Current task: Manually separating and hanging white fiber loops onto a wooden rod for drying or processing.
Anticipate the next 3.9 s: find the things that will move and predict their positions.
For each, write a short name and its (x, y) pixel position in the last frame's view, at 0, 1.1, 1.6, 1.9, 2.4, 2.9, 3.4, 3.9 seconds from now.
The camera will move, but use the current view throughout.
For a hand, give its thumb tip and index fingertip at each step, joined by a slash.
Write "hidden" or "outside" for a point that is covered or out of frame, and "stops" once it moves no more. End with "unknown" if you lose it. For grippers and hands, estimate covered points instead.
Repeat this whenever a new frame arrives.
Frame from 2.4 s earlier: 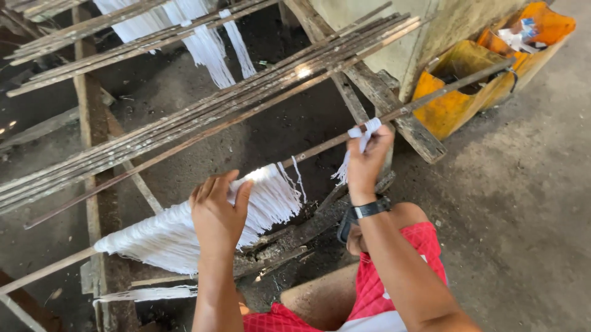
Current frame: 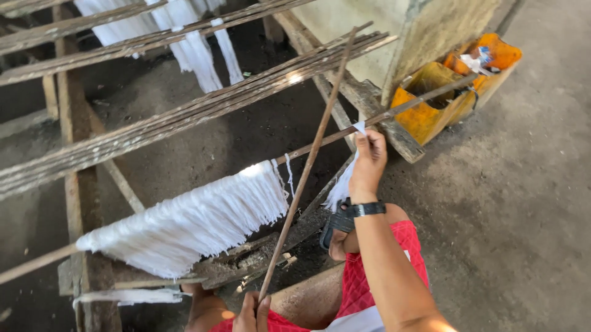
thin reddish-brown wooden rod: (307, 169) hidden hidden hidden (293, 233) (352, 187) (440, 190) (421, 213)
small bundle of white fiber loops: (349, 171) (347, 162) (347, 164) (346, 165) (342, 175) (422, 114) (550, 134) (483, 149)
right hand: (361, 135)/(362, 135) (373, 124)/(369, 127) (370, 123)/(369, 125) (373, 130)/(372, 132) (353, 126)/(349, 133) (462, 53)/(459, 51) outside (535, 79)/(517, 74)

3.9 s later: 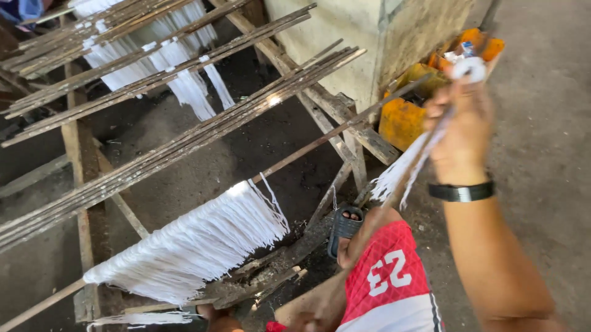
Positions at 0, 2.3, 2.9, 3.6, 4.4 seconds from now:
thin reddish-brown wooden rod: (381, 212) (162, 62) (151, 72) stops
small bundle of white fiber loops: (420, 148) (199, 83) (187, 87) stops
thin tuft of white fiber loops: (274, 196) (274, 196) (274, 196) (299, 170) (308, 179)
right hand: (464, 78)/(450, 75) (283, 248)/(287, 245) (288, 169)/(284, 168) (299, 149)/(299, 147) (307, 179)/(310, 175)

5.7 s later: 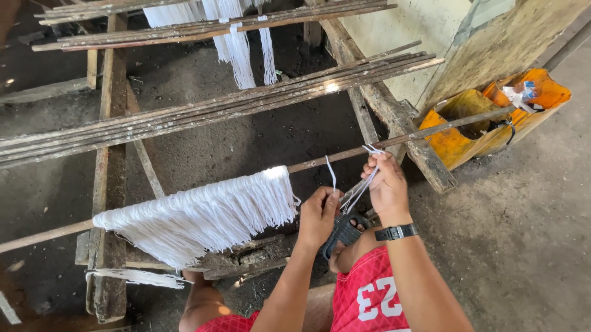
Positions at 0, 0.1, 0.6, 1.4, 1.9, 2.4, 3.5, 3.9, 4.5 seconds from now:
thin tuft of white fiber loops: (367, 176) (369, 178) (366, 178) (373, 160) stops
single white fiber loop: hidden hidden hidden hidden (311, 194) (330, 198) (360, 182) hidden hidden
left hand: (333, 192)/(342, 197) (333, 185)/(342, 187) (346, 211)/(341, 206) (217, 172)/(209, 172) (216, 170)/(209, 176) (215, 172)/(210, 177) (214, 169)/(210, 175) (215, 169)/(209, 177) (217, 170)/(214, 174)
right hand: (380, 155)/(375, 157) (381, 157)/(375, 158) (376, 157)/(378, 153) (296, 193)/(294, 182) (318, 170)/(318, 172) (329, 194)/(327, 187) (369, 190)/(375, 177) (330, 181)/(325, 167) (328, 172)/(333, 166)

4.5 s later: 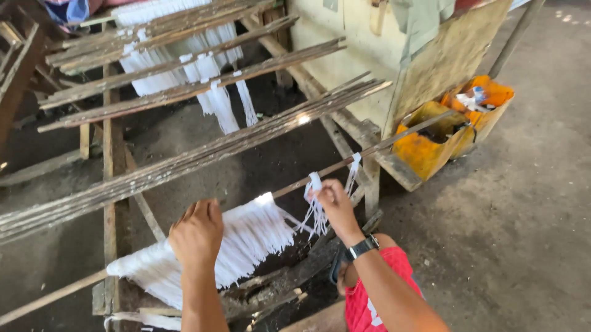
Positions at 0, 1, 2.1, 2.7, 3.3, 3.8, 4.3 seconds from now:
loose bunch of white fiber loops: (315, 205) (320, 215) (313, 203) (312, 197) (314, 208) (309, 215) (307, 216)
left hand: (214, 206)/(211, 211) (318, 196)/(302, 178) (304, 227)/(302, 222) (304, 197)/(305, 200) (316, 197)/(314, 200) (300, 200)/(304, 204) (305, 204)/(307, 204)
right hand: (311, 192)/(315, 186) (325, 199)/(317, 194) (320, 192)/(317, 187) (328, 178)/(331, 178) (322, 204)/(321, 198) (327, 204)/(325, 198) (311, 200)/(309, 199)

